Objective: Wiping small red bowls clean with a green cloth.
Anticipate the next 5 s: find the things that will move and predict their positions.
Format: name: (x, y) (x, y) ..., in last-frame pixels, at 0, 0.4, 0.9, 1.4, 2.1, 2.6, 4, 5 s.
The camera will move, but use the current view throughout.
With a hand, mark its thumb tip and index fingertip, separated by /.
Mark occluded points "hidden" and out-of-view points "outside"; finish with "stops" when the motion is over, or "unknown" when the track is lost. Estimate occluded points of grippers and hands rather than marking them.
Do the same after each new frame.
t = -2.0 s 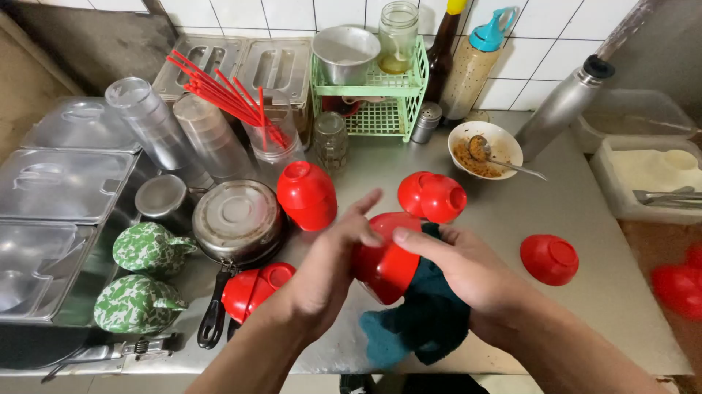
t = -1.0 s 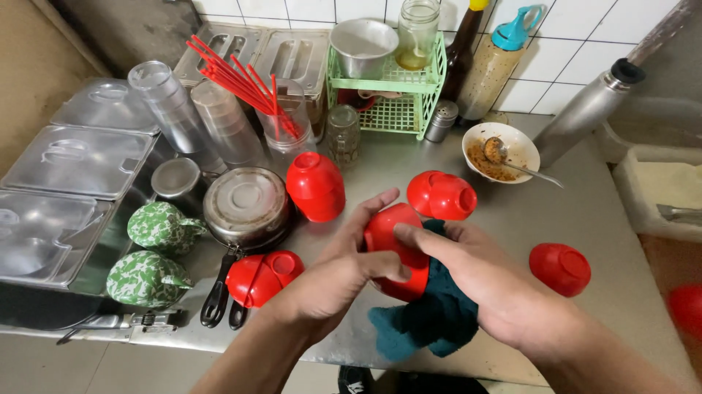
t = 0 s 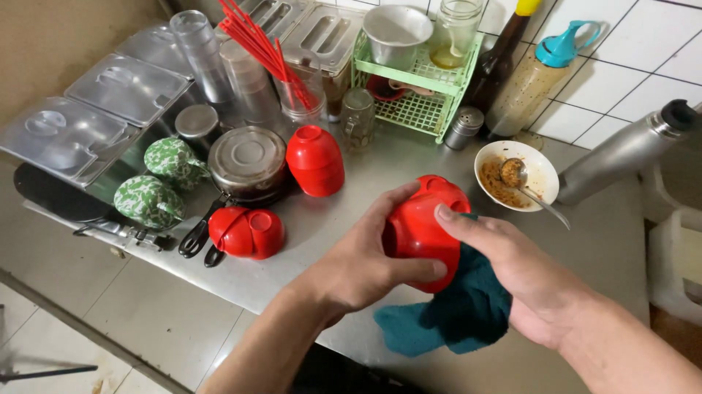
small red bowl: (422, 241) (427, 229) (428, 207) (432, 207) (424, 223) (408, 222) (355, 212) (309, 207)
dark green cloth: (455, 306) (469, 275) (468, 268) (465, 278) (456, 282) (445, 271) (375, 273) (326, 181)
left hand: (448, 264)/(419, 187) (414, 194)/(434, 215) (404, 175)/(432, 211) (410, 168)/(419, 193) (420, 192)/(419, 208) (392, 176)/(423, 211) (334, 184)/(343, 170) (296, 128)/(361, 166)
right hand: (447, 216)/(416, 243) (435, 245)/(423, 230) (430, 244)/(432, 207) (442, 225)/(426, 209) (428, 231)/(414, 231) (407, 244)/(401, 228) (375, 188)/(365, 192) (329, 212)/(315, 175)

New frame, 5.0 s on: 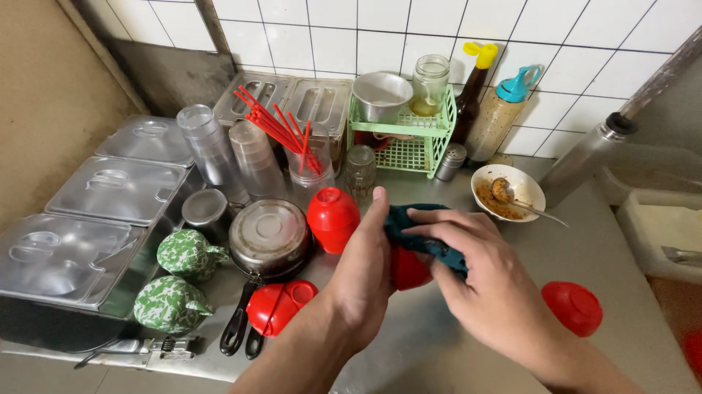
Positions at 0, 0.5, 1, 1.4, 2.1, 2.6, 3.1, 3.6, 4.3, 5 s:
small red bowl: (407, 260) (393, 265) (385, 258) (406, 232) (395, 206) (397, 195) (390, 227) (405, 256) (385, 271) (430, 218)
dark green cloth: (422, 233) (410, 266) (403, 254) (419, 263) (419, 259) (420, 275) (414, 292) (427, 296) (406, 258) (440, 316)
left hand: (377, 193)/(435, 213) (370, 198)/(419, 230) (355, 193)/(403, 218) (371, 183)/(412, 210) (353, 185)/(390, 179) (405, 206)/(394, 183) (376, 190)/(387, 199) (380, 204)/(395, 226) (371, 204)/(403, 231) (447, 263)/(438, 238)
right hand: (430, 260)/(413, 231) (420, 261)/(390, 226) (393, 239)/(380, 214) (413, 200)/(413, 190) (442, 191)/(434, 194) (433, 216)/(426, 215) (430, 222)/(419, 228) (426, 212)/(425, 219) (387, 271)/(393, 257) (459, 211)/(435, 212)

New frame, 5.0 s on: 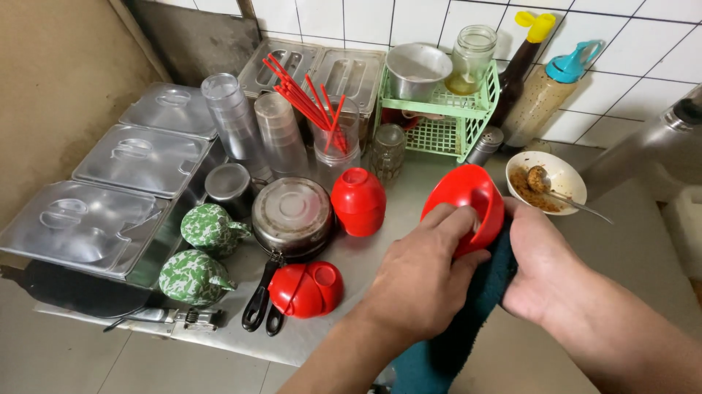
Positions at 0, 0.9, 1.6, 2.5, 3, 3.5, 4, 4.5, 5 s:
small red bowl: (464, 208) (482, 199) (518, 259) (551, 228) (541, 260) (582, 237) (556, 231) (507, 222) (540, 231)
dark green cloth: (466, 312) (444, 322) (523, 223) (555, 277) (580, 306) (534, 331) (541, 306) (586, 318) (563, 307)
left hand: (483, 259)/(474, 231) (494, 220)/(481, 203) (501, 224)/(515, 233) (561, 230)/(547, 235) (508, 195)/(516, 218) (584, 274)/(582, 256) (563, 260)/(550, 203) (490, 233)/(486, 209) (548, 187)/(521, 202)
right hand: (496, 202)/(468, 202) (481, 216)/(448, 215) (543, 220)/(530, 215) (585, 208)/(555, 202) (593, 259)/(570, 220) (616, 205)/(552, 219) (574, 245)/(552, 234) (604, 233)/(582, 246) (553, 249)/(530, 249)

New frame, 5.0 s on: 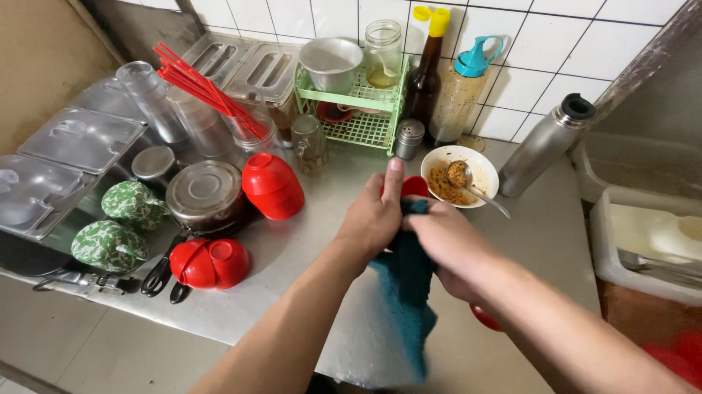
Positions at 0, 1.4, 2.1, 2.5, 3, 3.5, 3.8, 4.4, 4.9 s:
small red bowl: (401, 208) (332, 188) (347, 220) (423, 220) (509, 256) (556, 295) (580, 292) (661, 364) (639, 368)
dark green cloth: (408, 279) (325, 302) (332, 302) (414, 294) (481, 329) (536, 352) (537, 342) (540, 312) (535, 307)
left hand: (395, 163)/(396, 182) (344, 175)/(351, 173) (349, 187)/(366, 214) (419, 311)/(403, 229) (477, 316)/(486, 228) (519, 356)/(564, 281) (513, 334)/(547, 264) (511, 293)/(529, 253) (506, 280)/(522, 244)
right hand: (403, 224)/(389, 225) (351, 247)/(347, 232) (363, 243)/(370, 233) (476, 256)/(442, 233) (538, 290)/(504, 282) (525, 301)/(528, 275) (615, 279)/(547, 280) (641, 378)/(697, 348) (618, 382)/(674, 355)

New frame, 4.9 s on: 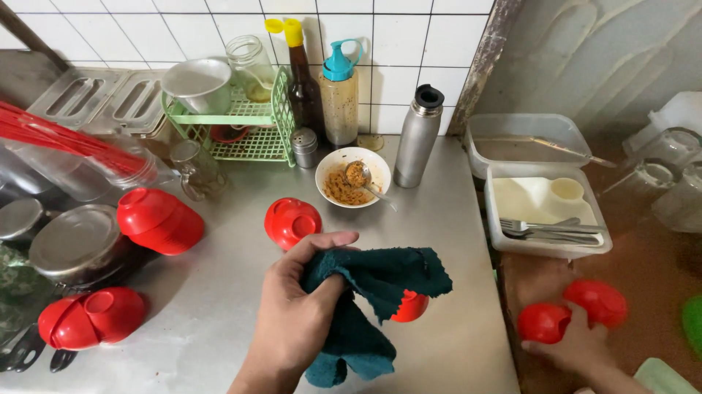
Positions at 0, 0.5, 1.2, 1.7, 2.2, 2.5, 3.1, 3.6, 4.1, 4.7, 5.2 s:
dark green cloth: (367, 301) (292, 314) (239, 351) (301, 388) (272, 339) (234, 294) (170, 214) (154, 225) (185, 222) (206, 296) (164, 279)
small red bowl: (407, 303) (407, 303) (399, 259) (325, 287) (266, 259) (226, 233) (168, 217) (183, 214) (175, 226) (169, 222) (180, 233)
left hand: (338, 280)/(354, 241) (269, 290)/(279, 257) (215, 321)/(219, 281) (290, 275)/(307, 286) (229, 256)/(270, 264) (187, 227)/(227, 252) (125, 200)/(153, 196) (125, 181)/(185, 179) (135, 173)/(189, 193) (144, 182)/(177, 189) (155, 194)/(188, 195)
right hand: (528, 342)/(572, 304) (438, 332)/(440, 290) (404, 247)/(411, 241) (363, 245)/(320, 257) (309, 263)/(291, 278) (258, 243)/(238, 248) (159, 191)/(203, 168) (128, 245)/(140, 242) (169, 228)/(182, 211) (185, 246)/(204, 237) (143, 209)/(169, 215)

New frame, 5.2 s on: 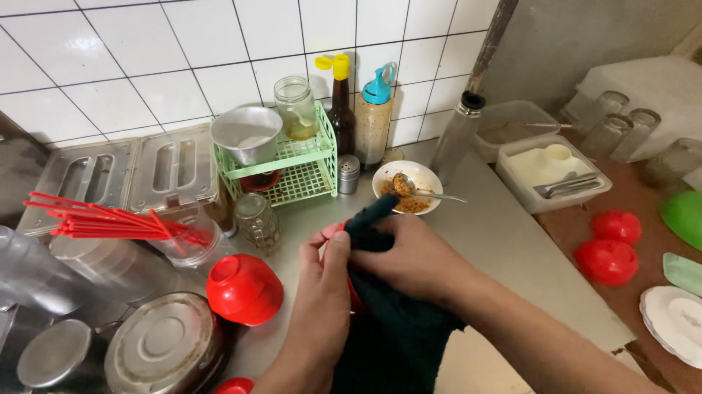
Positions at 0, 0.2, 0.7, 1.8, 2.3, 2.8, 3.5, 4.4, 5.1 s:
dark green cloth: (389, 312) (413, 325) (375, 312) (372, 311) (393, 335) (393, 297) (362, 295) (393, 316) (473, 288)
small red bowl: (349, 274) (344, 281) (330, 290) (304, 270) (338, 251) (327, 269) (309, 278) (318, 242) (387, 238)
left hand: (336, 239)/(345, 234) (335, 236)/(339, 239) (313, 240)/(336, 263) (262, 221)/(332, 254) (279, 230)/(324, 230) (301, 261)/(330, 245) (265, 251)/(307, 240) (280, 249)/(300, 229) (343, 227)/(373, 210)
right hand: (345, 254)/(346, 257) (368, 295)/(379, 282) (329, 261)/(342, 241) (328, 318)/(327, 295) (383, 213)/(368, 250) (359, 232)/(356, 253) (324, 251)/(330, 249) (346, 268)/(356, 256) (410, 275)/(419, 239)

